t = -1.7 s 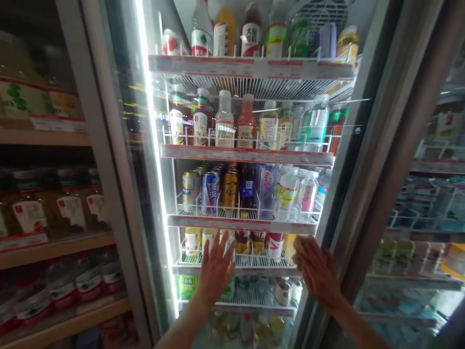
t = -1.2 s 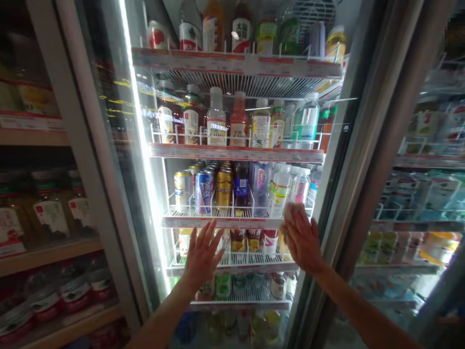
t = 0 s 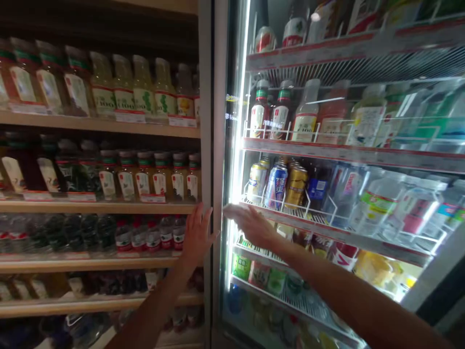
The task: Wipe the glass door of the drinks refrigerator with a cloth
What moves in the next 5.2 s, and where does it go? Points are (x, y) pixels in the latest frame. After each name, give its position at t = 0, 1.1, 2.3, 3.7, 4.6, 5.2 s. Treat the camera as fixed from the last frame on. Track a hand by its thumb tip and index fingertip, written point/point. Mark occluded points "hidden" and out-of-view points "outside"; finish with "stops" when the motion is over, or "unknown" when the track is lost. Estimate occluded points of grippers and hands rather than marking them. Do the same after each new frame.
small beige cloth: (230, 211) (345, 147) (405, 118) (353, 96) outside outside
left hand: (215, 225)/(211, 207) (274, 181)/(271, 160) (305, 164)/(306, 140) (343, 140)/(362, 103) (332, 13)/outside outside
right hand: (243, 219)/(224, 207) (344, 169)/(339, 150) (374, 156)/(387, 124) (431, 168)/outside (450, 131)/outside outside

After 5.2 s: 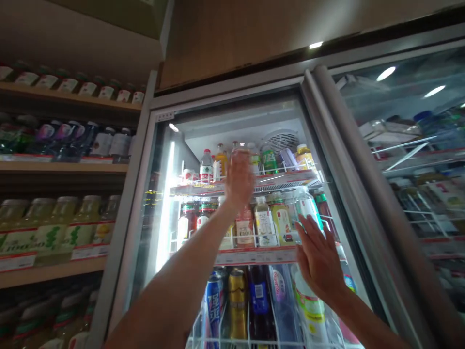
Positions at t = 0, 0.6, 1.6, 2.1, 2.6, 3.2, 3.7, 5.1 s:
small beige cloth: (240, 158) (305, 175) (262, 190) (219, 218) (183, 245) (223, 250) (290, 328) (158, 346)
left hand: (252, 174)/(254, 159) (303, 192)/(308, 176) (253, 206)/(259, 189) (212, 240)/(218, 220) (193, 269)/(193, 245) (237, 274)/(233, 247) outside/(299, 337) outside/(194, 335)
right hand: (301, 241)/(296, 217) (323, 212)/(335, 187) (320, 215)/(322, 191) (318, 221)/(319, 198) (314, 235)/(317, 210) (312, 245)/(306, 222) (326, 263)/(315, 236) (346, 306)/(336, 278)

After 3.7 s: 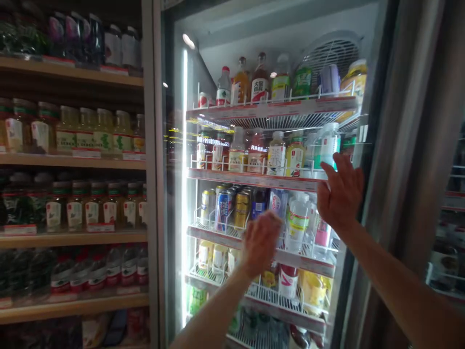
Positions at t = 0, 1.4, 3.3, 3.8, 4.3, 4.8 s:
small beige cloth: (271, 221) (182, 211) (180, 151) (186, 146) (200, 148) (216, 139)
left hand: (267, 239)/(276, 225) (209, 224)/(204, 210) (192, 165)/(185, 152) (205, 162)/(202, 145) (210, 164)/(208, 148) (220, 161)/(217, 141)
right hand: (319, 185)/(318, 163) (321, 217)/(323, 199) unknown

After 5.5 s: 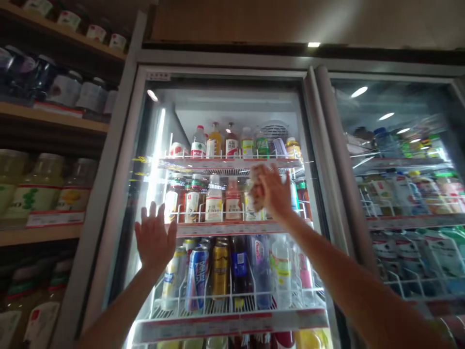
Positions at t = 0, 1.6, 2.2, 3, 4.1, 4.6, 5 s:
small beige cloth: (258, 184) (286, 129) (240, 118) (237, 185) (281, 300) outside outside
left hand: (174, 222)/(163, 206) (174, 226)/(160, 207) (173, 226)/(164, 207) (170, 237)/(169, 216) (178, 306)/(178, 284) outside/(181, 323) outside/(162, 339)
right hand: (263, 188)/(260, 178) (272, 133)/(267, 120) (232, 130)/(230, 117) (244, 204)/(230, 190) (295, 317)/(277, 297) outside outside

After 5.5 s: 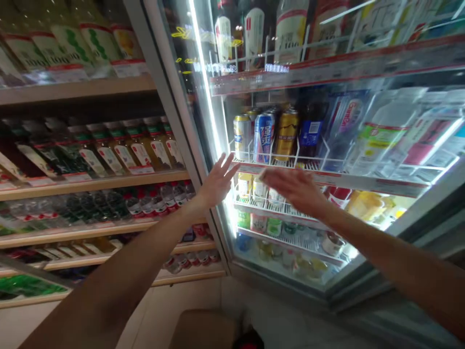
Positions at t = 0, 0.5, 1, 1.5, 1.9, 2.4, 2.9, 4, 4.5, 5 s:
small beige cloth: (271, 177) (324, 132) (284, 151) (245, 181) (218, 156) (226, 109) (221, 119) (297, 87) (205, 16) (179, 25)
left hand: (226, 180)/(240, 164) (235, 182)/(241, 161) (243, 187)/(241, 166) (221, 185)/(222, 166) (215, 178)/(210, 159) (234, 122)/(223, 99) (244, 132)/(237, 105) (296, 108)/(332, 75) (252, 31)/outside (223, 34)/outside
right hand: (286, 185)/(264, 178) (327, 166)/(312, 149) (292, 182)/(278, 166) (257, 185)/(240, 177) (230, 163)/(212, 151) (247, 146)/(230, 123) (306, 118)/(299, 79) (387, 141)/(394, 106) (430, 52)/outside (428, 58)/outside

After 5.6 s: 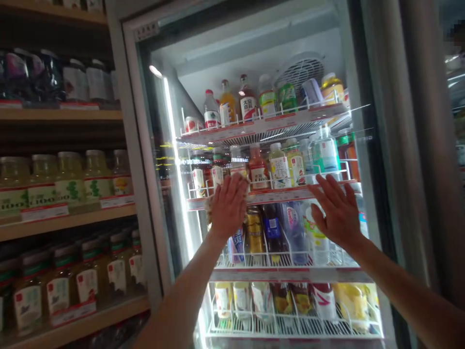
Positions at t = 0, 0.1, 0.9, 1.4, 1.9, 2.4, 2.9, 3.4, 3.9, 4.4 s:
small beige cloth: (232, 189) (189, 183) (224, 164) (179, 144) (174, 142) (188, 130) (227, 147) (216, 152) (195, 166) (190, 184)
left hand: (231, 196)/(231, 177) (204, 187)/(198, 170) (231, 175)/(233, 157) (210, 151)/(205, 133) (196, 139)/(189, 123) (205, 131)/(201, 113) (227, 147)/(230, 129) (221, 155)/(221, 137) (219, 168)/(215, 150) (212, 185)/(206, 168)
right hand: (311, 204)/(307, 184) (311, 204)/(307, 185) (314, 204)/(306, 186) (308, 196)/(302, 178) (257, 152)/(253, 136) (259, 152)/(254, 137) stops

